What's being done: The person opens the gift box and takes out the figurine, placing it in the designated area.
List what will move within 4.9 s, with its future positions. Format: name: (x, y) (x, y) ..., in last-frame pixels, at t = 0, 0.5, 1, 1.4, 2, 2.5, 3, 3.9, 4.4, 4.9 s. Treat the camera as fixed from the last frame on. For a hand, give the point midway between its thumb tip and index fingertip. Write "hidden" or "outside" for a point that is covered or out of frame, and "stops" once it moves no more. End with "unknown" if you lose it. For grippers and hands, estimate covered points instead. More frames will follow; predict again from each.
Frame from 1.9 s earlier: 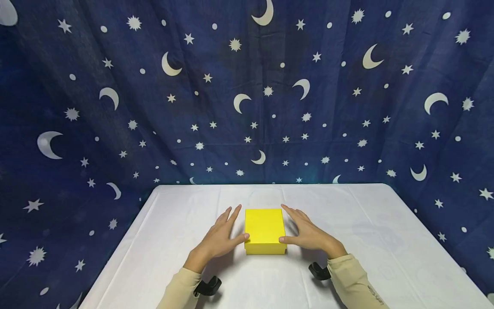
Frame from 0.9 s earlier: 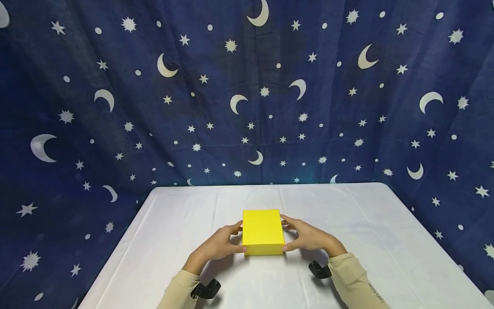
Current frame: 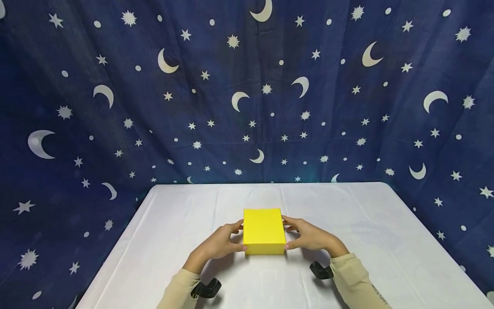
yellow gift box lid: (264, 227) (264, 226) (264, 225) (263, 223) (264, 219) (263, 213) (263, 209) (264, 210) (264, 206) (267, 205)
left hand: (247, 234) (247, 233) (247, 232) (246, 230) (248, 225) (246, 214) (245, 211) stops

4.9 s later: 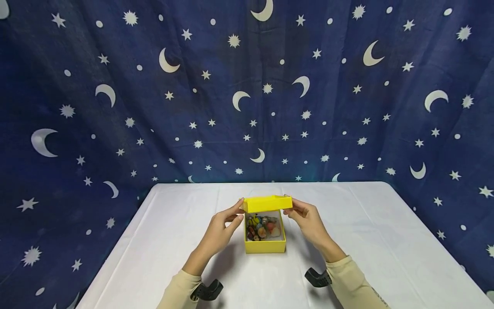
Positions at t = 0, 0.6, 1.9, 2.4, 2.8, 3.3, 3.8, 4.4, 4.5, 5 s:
yellow gift box lid: (267, 204) (261, 205) (256, 206) (249, 208) (244, 209) (237, 213) (231, 216) (219, 223) (217, 223) (209, 228)
left hand: (244, 208) (240, 206) (237, 207) (229, 210) (223, 211) (218, 214) (209, 217) (197, 222) (196, 223) (188, 228)
right hand: (288, 205) (285, 204) (279, 207) (272, 209) (266, 210) (262, 214) (252, 218) (241, 225) (240, 226) (231, 230)

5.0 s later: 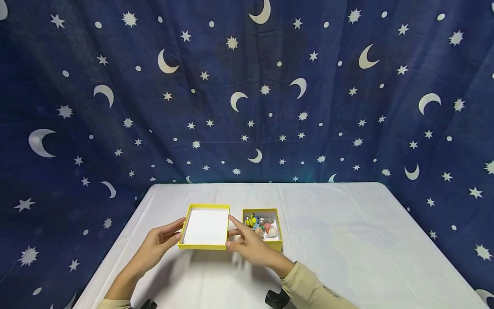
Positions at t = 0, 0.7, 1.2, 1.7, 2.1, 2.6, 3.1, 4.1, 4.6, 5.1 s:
yellow gift box lid: (206, 227) (199, 233) (198, 234) (196, 237) (196, 238) stops
left hand: (185, 228) (179, 233) (177, 235) (175, 239) stops
right hand: (228, 229) (220, 235) (217, 237) (215, 240) stops

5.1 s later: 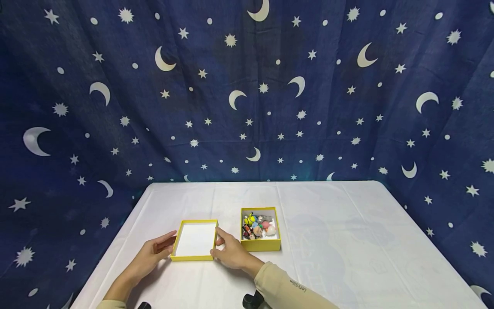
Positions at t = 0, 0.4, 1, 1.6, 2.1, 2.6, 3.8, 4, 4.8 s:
left hand: (175, 240) (170, 237) (169, 230) (176, 224) (192, 216) (205, 210) (230, 201) (234, 202) (238, 208)
right hand: (213, 242) (212, 245) (212, 243) (218, 238) (228, 232) (240, 222) (264, 202) (266, 201) (273, 200)

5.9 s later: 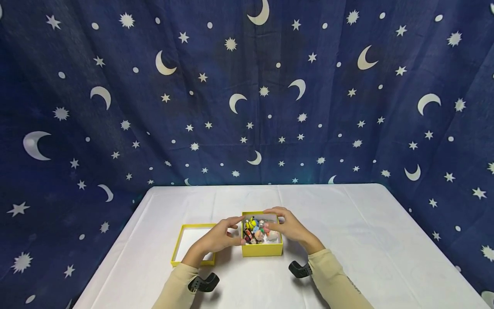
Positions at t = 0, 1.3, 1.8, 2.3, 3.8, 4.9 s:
small tan figurine: (259, 236) (259, 236) (259, 236) (258, 237) (275, 207) (292, 204)
right hand: (266, 220) (260, 235) (260, 236) (260, 238) (276, 208) (292, 202)

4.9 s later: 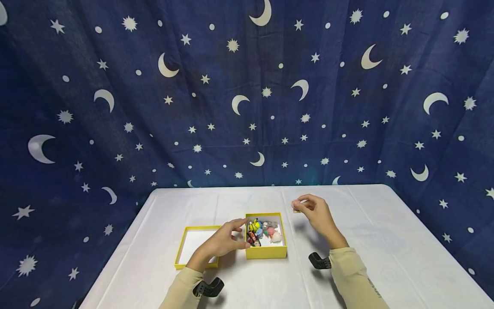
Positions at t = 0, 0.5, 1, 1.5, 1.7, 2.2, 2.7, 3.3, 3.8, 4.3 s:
small tan figurine: (296, 206) (299, 212) (298, 222) (298, 224) (298, 224) (298, 225) (298, 225) (298, 225) hidden hidden
right hand: (296, 204) (300, 211) (300, 221) (301, 224) (302, 224) (303, 216) (300, 210) (290, 212) (281, 217) (276, 222)

